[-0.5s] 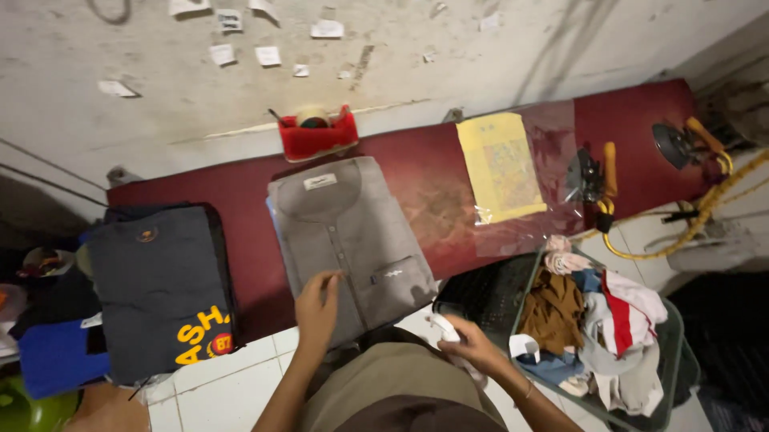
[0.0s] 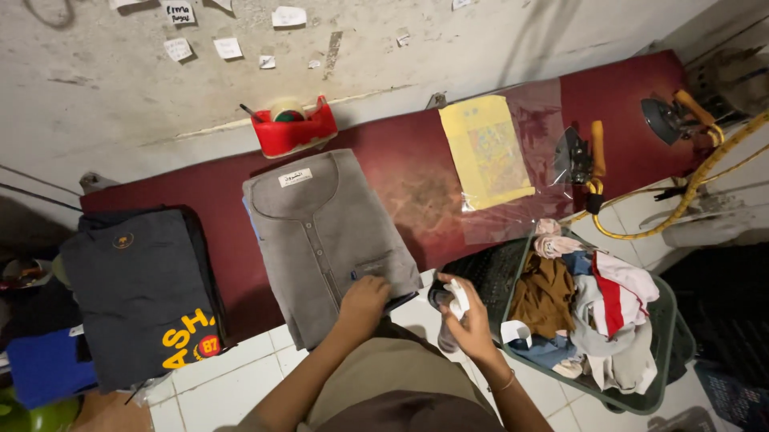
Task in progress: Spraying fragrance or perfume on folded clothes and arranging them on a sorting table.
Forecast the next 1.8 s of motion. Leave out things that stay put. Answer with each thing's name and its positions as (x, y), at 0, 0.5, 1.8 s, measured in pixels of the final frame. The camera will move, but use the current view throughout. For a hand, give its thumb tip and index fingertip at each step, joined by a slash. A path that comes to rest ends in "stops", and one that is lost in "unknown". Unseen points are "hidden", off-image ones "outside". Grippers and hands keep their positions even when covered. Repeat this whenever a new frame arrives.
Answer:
spray bottle with white trigger: (453, 314) (390, 329) (458, 257)
left hand: (385, 300)/(386, 288) (333, 269)/(327, 258) (343, 170)/(344, 159)
right hand: (444, 308)/(447, 277) (392, 331)/(386, 314) (465, 214)/(455, 194)

